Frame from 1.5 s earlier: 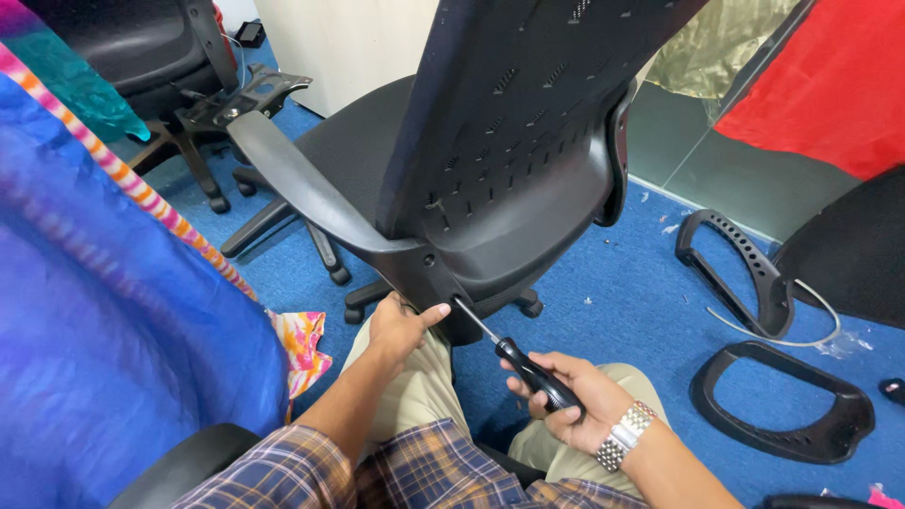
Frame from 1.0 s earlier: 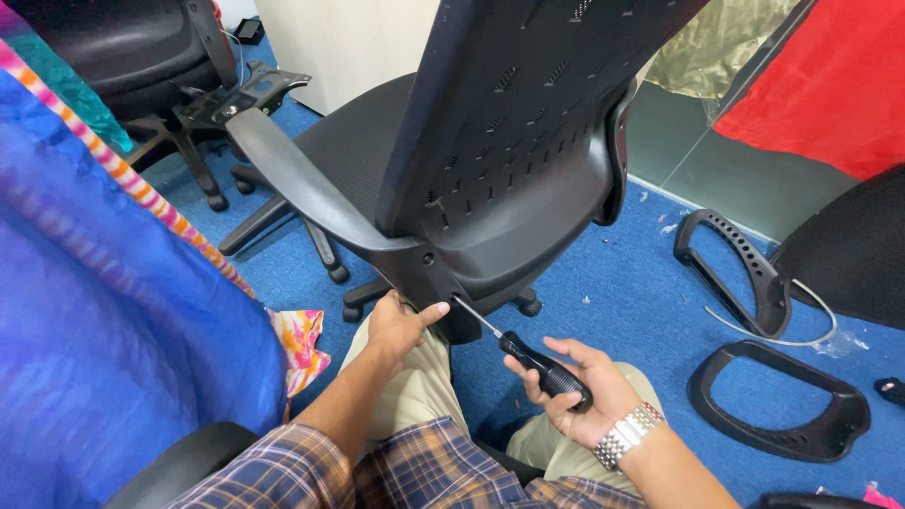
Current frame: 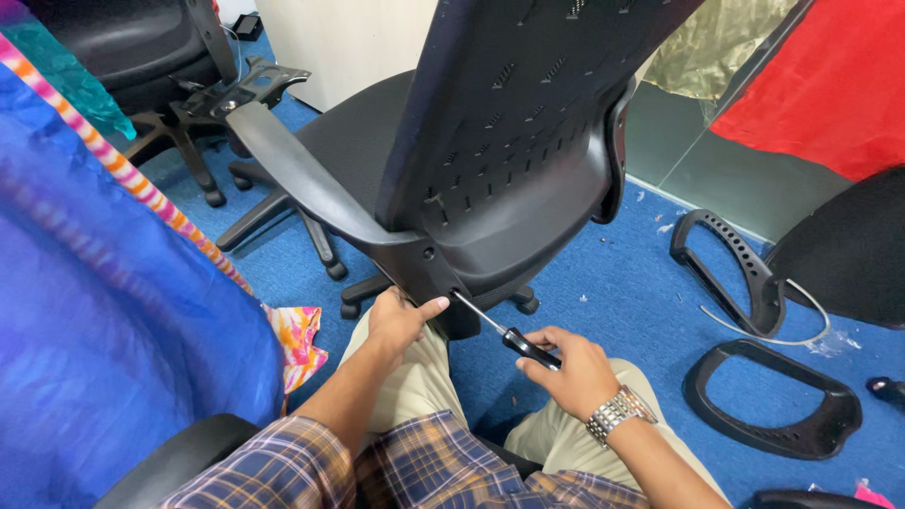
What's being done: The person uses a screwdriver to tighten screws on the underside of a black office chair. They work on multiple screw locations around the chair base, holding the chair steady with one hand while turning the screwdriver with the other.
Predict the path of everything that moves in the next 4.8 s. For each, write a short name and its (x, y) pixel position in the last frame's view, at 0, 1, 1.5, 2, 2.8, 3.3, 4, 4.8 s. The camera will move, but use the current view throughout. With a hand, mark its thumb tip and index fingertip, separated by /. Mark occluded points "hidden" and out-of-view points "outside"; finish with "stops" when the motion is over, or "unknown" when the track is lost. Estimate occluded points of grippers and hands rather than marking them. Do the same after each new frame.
black-handled screwdriver: (515, 339) (513, 348) (519, 354) (521, 358) (613, 326) (652, 252) (665, 212) (639, 233)
black office chair with perforated backrest: (488, 165) (485, 165) (488, 167) (488, 167) (488, 167) (481, 166) (469, 168) (477, 181)
left hand: (445, 302)/(426, 299) (448, 300)/(429, 298) (444, 293)/(459, 308) (454, 300)/(457, 303) (431, 283)/(434, 290) (437, 260)/(395, 287) (403, 246)/(361, 263) (365, 244)/(326, 249)
right hand: (518, 361)/(528, 339) (513, 372)/(534, 365) (524, 376)/(539, 371) (532, 382)/(545, 375) (580, 316)/(590, 340) (624, 245)/(611, 251) (636, 218)/(635, 214) (599, 231)/(615, 246)

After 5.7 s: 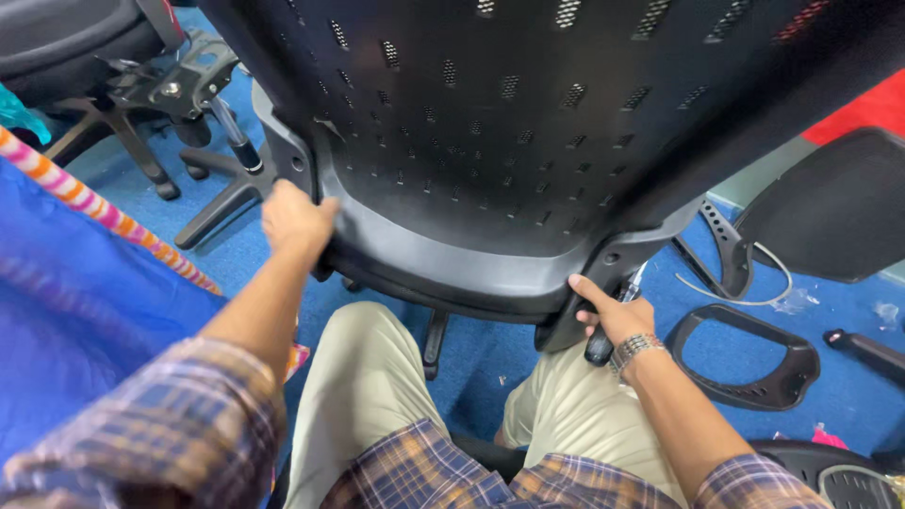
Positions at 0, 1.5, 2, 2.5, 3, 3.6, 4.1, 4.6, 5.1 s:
black-handled screwdriver: (617, 311) (549, 327) (554, 324) (526, 332) (536, 338) (520, 337) (520, 338) (495, 333) (474, 341)
black office chair with perforated backrest: (474, 177) (459, 160) (463, 161) (456, 161) (437, 172) (437, 172) (441, 172) (434, 176) (454, 204)
left hand: (334, 204)/(295, 199) (569, 346)/(548, 376) (561, 349)/(534, 379) (526, 367)/(496, 374) (565, 360)/(555, 370) (536, 376)/(530, 390) (518, 377)/(495, 360) (495, 353)/(486, 372) (472, 359)/(458, 373)
right hand: (573, 279)/(589, 292) (555, 304)/(536, 317) (662, 210)/(641, 224) (624, 235)/(591, 253) (535, 351)/(534, 358) (580, 305)/(583, 318) (570, 271)/(608, 291) (551, 279)/(590, 297) (561, 307)/(599, 331)

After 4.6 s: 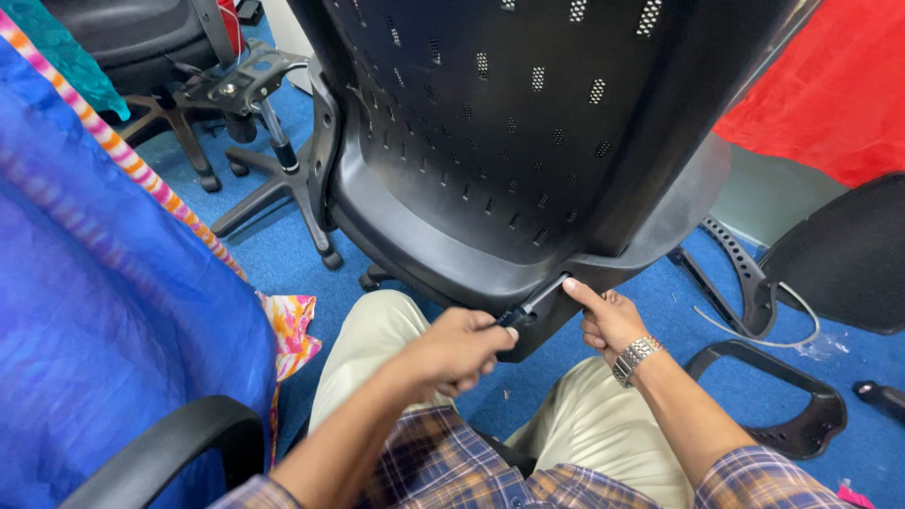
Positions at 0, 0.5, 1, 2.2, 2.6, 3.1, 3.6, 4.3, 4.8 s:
black-handled screwdriver: (515, 318) (495, 322) (515, 308) (541, 332) (542, 335) (538, 321) (540, 327) (532, 314) (548, 325)
black office chair with perforated backrest: (478, 167) (494, 190) (510, 171) (510, 175) (510, 174) (512, 171) stops
left hand: (513, 336)/(503, 353) (492, 338)/(477, 350) (507, 331)/(487, 309) (533, 375)/(521, 340) (545, 358)/(538, 360) (524, 354)/(516, 332) (542, 316)/(554, 332) (520, 341)/(512, 312) (550, 346)/(543, 354)
right hand: (570, 284)/(605, 305) (577, 310)/(611, 337) (581, 283)/(611, 309) (587, 283)/(622, 309) (586, 282)/(615, 309) (614, 273)/(630, 305) (641, 267)/(633, 301) (619, 279)/(666, 256) (610, 277)/(665, 257)

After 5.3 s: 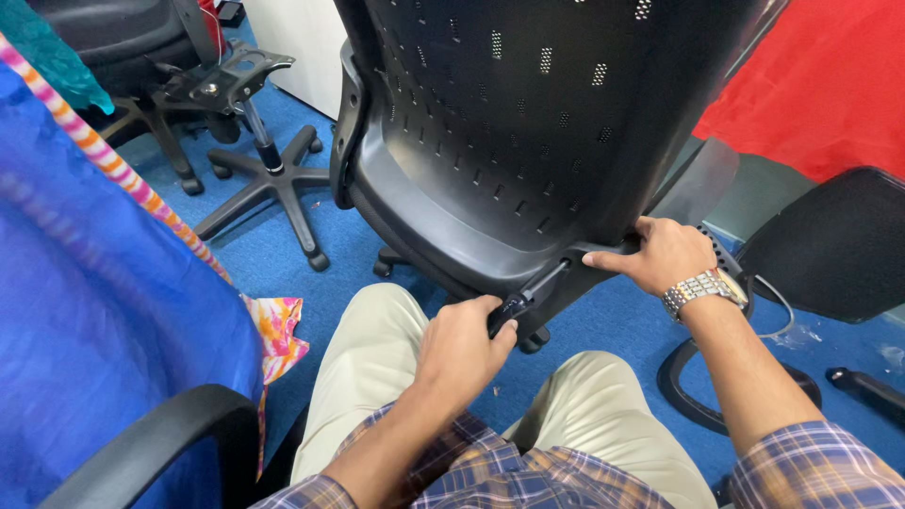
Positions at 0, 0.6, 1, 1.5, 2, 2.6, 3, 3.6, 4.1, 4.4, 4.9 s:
black-handled screwdriver: (513, 307) (521, 314) (521, 304) (530, 303) (529, 300) (531, 306) (536, 310) (535, 303) (529, 322) (525, 303) (526, 314)
left hand: (512, 322)/(501, 307) (516, 313)/(530, 330) (517, 324)/(501, 323) (522, 291)/(539, 308) (528, 317)/(515, 298) (526, 330)/(511, 306) (530, 299)/(549, 314) (523, 345)/(515, 318) (530, 317)/(547, 334) (512, 338)/(508, 293) (522, 305)/(535, 322)
right hand: (588, 263)/(638, 243) (587, 263)/(638, 243) (586, 263)/(640, 238) (588, 262)/(634, 237) (589, 264)/(632, 246) (589, 261)/(634, 243) (590, 264)/(634, 243) (596, 239)/(638, 249) stops

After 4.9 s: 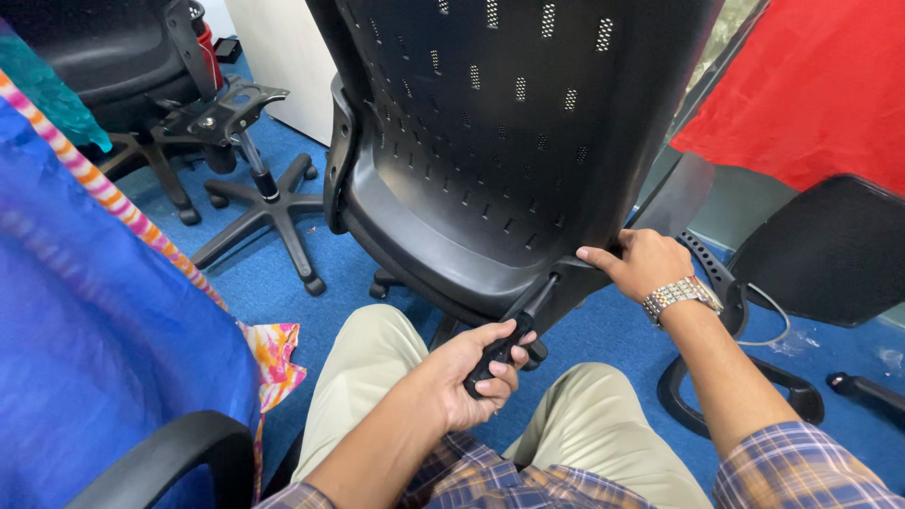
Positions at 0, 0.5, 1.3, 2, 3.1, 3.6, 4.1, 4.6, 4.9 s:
left hand: (510, 320)/(524, 337) (504, 332)/(492, 320) (506, 342)/(495, 311) (514, 329)/(530, 344) (519, 340)/(528, 358) (506, 330)/(520, 359) (499, 341)/(494, 304) (495, 325)/(532, 347) (518, 345)/(504, 344)

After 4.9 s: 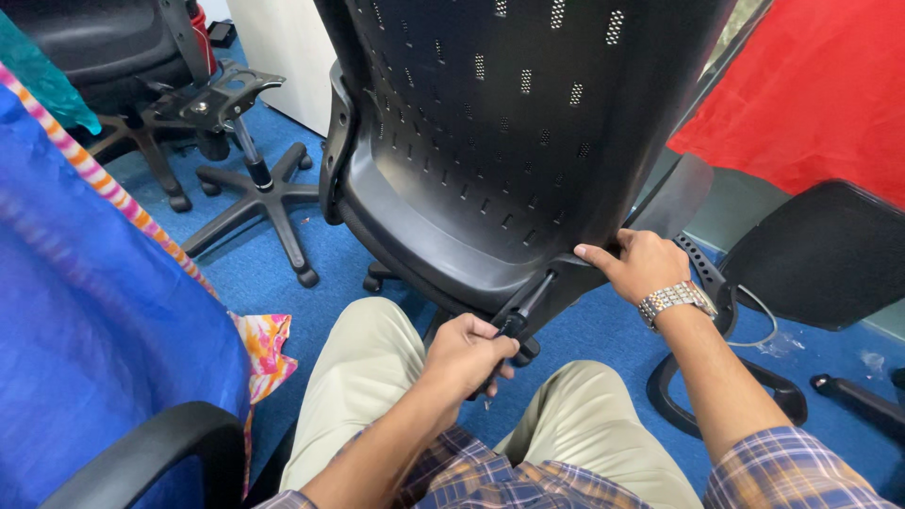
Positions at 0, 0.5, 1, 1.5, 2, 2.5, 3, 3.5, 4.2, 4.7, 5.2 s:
black-handled screwdriver: (509, 328) (510, 326) (543, 316) (575, 345) (586, 339) (587, 333) (587, 333) (570, 334) stops
left hand: (517, 343)/(503, 341) (510, 347)/(498, 343) (538, 318)/(545, 345) (574, 332)/(588, 353) (585, 329)/(600, 358) (591, 320)/(594, 343) (594, 320)/(586, 343) (585, 333)/(569, 343) (581, 317)/(576, 334) (586, 331)/(574, 343) (590, 329)/(584, 348)
right hand: (578, 250)/(621, 263) (578, 251)/(620, 263) (602, 242)/(638, 251) (622, 298)/(616, 320) (598, 357)/(570, 391) (595, 342)/(575, 378) (609, 346)/(578, 383) (551, 354)/(558, 393) (592, 350)/(554, 369) (577, 357)/(575, 377) (575, 351)/(570, 376)

